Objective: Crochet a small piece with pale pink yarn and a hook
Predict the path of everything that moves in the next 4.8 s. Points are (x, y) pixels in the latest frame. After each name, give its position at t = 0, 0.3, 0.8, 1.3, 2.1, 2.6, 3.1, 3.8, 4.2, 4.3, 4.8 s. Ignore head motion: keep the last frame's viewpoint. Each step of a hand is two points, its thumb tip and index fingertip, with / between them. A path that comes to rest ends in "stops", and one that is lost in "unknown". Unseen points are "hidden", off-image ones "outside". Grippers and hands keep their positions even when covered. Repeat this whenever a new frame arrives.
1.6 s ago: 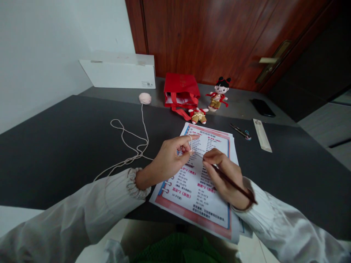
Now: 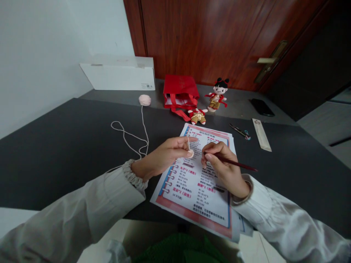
crochet hook with dark red handle: (226, 161) (227, 155) (226, 157) (228, 157) (224, 149) (233, 154) (231, 167) (217, 182) (215, 178) (224, 163) (221, 171)
small pale pink crochet piece with its working yarn: (190, 153) (189, 156) (187, 165) (186, 164) (195, 153) (193, 152) (194, 152) (195, 157) (195, 151) (192, 147) (188, 148)
left hand: (195, 156)/(199, 146) (193, 159)/(199, 150) (189, 171)/(201, 161) (189, 170)/(200, 163) (197, 154)/(198, 150) (195, 154)/(198, 148) (197, 153)/(192, 155) (198, 161)/(203, 147) (197, 150)/(199, 138) (195, 148)/(198, 140) (189, 148)/(189, 153)
right hand: (205, 156)/(208, 157) (208, 155)/(211, 156) (211, 163)/(213, 162) (211, 164)/(213, 163) (210, 145)/(213, 149) (211, 151)/(215, 155) (207, 158)/(211, 162) (200, 168)/(194, 173) (199, 159)/(196, 163) (203, 152)/(205, 157) (202, 159)/(204, 163)

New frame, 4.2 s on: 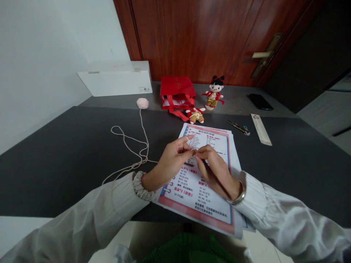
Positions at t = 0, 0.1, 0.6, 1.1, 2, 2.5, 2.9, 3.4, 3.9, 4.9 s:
crochet hook with dark red handle: (214, 178) (222, 162) (219, 170) (213, 178) (227, 154) (220, 149) (220, 151) (222, 159) (222, 158) (222, 156)
small pale pink crochet piece with its working yarn: (194, 152) (191, 148) (187, 150) (195, 153) (188, 160) (191, 160) (192, 157) (195, 162) (195, 159) (195, 152)
left hand: (196, 151)/(198, 139) (194, 149)/(196, 141) (189, 149)/(188, 155) (198, 154)/(198, 137) (192, 162)/(201, 150) (194, 162)/(201, 145) (196, 158)/(200, 140) (198, 163)/(201, 144) (198, 161)/(202, 148) (200, 153)/(196, 138)
right hand: (198, 160)/(196, 164) (202, 153)/(203, 158) (201, 160)/(203, 164) (197, 162)/(194, 165) (207, 157)/(210, 157) (207, 152)/(211, 153) (203, 150)/(204, 152) (195, 161)/(200, 159) (196, 159)/(200, 157) (198, 153)/(201, 152)

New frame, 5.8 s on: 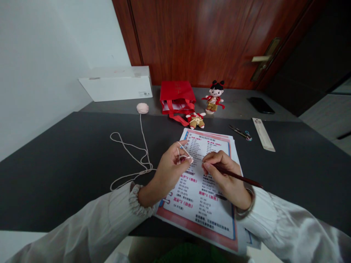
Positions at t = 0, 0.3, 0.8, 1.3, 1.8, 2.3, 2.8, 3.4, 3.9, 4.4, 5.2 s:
crochet hook with dark red handle: (228, 172) (224, 183) (220, 185) (214, 190) (225, 171) (224, 181) (225, 158) (210, 190) (229, 167) (230, 164) (230, 162)
small pale pink crochet piece with its working yarn: (190, 160) (191, 159) (190, 157) (194, 161) (191, 156) (189, 157) (190, 159) (197, 161) (190, 161) (189, 171) (193, 162)
left hand: (194, 160)/(190, 143) (193, 159)/(189, 143) (191, 159)/(190, 143) (198, 162)/(198, 147) (193, 155)/(189, 137) (190, 157)/(192, 155) (191, 159)/(192, 157) (199, 164)/(198, 144) (194, 164)/(196, 144) (192, 175)/(201, 159) (196, 165)/(195, 144)
right hand: (204, 166)/(207, 169) (202, 171)/(203, 173) (200, 172)/(200, 175) (199, 175)/(194, 182) (204, 162)/(207, 165) (203, 169)/(204, 172) (206, 155)/(210, 159) (199, 171)/(194, 176) (207, 164)/(210, 164) (211, 171)/(214, 168) (208, 161)/(212, 163)

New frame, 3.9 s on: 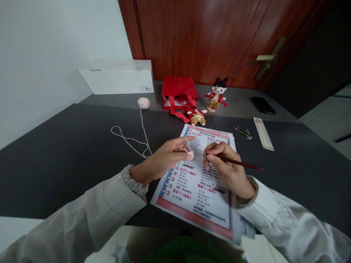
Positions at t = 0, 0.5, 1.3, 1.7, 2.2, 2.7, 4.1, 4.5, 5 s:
crochet hook with dark red handle: (229, 161) (231, 157) (230, 156) (231, 169) (224, 178) (213, 185) (221, 178) (227, 158) (217, 152)
small pale pink crochet piece with its working yarn: (190, 155) (189, 164) (193, 156) (193, 157) (192, 156) (195, 157) (189, 150) (190, 151) (193, 155)
left hand: (195, 157)/(197, 139) (192, 168)/(202, 153) (196, 159)/(196, 138) (196, 158)/(196, 139) (194, 158)/(196, 139) (198, 160)/(200, 142) (191, 150)/(194, 136) (191, 151)/(193, 144) (198, 155)/(195, 133)
right hand: (208, 157)/(211, 158) (211, 163)/(215, 162) (209, 154)/(213, 157) (207, 162)/(209, 164) (202, 167)/(203, 168) (199, 170)/(191, 175) (202, 167)/(201, 169) (207, 153)/(209, 159) (205, 150)/(210, 154)

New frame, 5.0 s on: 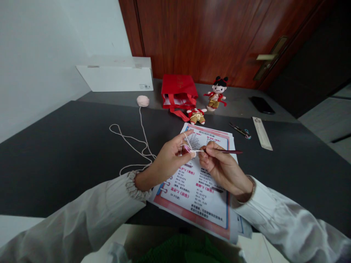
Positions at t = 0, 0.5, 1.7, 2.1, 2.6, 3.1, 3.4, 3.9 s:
crochet hook with dark red handle: (217, 151) (208, 184) (236, 163) (231, 153) (226, 157) (228, 153) (229, 154) (233, 160)
small pale pink crochet piece with its working yarn: (193, 153) (196, 152) (191, 154) (192, 159) (199, 154) (205, 155) stops
left hand: (198, 154)/(196, 132) (200, 155)/(197, 133) (196, 157)/(198, 135) (197, 160)/(199, 139) (206, 156)/(200, 134) (201, 157)/(202, 135) (200, 152)/(202, 136) (204, 158)/(204, 140)
right hand: (205, 149)/(210, 153) (198, 164)/(192, 167) (211, 159)/(215, 159) (213, 154)/(218, 156) (207, 151)/(207, 152) (207, 154)/(213, 151) (205, 155)/(211, 152) (204, 153)/(210, 152)

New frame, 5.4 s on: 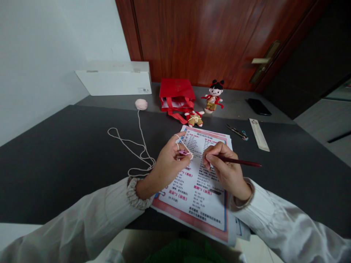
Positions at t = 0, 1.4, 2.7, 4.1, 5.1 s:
crochet hook with dark red handle: (228, 160) (212, 188) (225, 163) (210, 191) (231, 165)
left hand: (193, 156)/(189, 134) (197, 161)/(196, 141) (188, 155)/(186, 129) (198, 160)/(197, 142) (191, 165)/(197, 148)
right hand: (207, 155)/(211, 159) (197, 170)/(191, 173) (204, 157)/(206, 163) (197, 171)/(192, 174) (206, 166)/(210, 164)

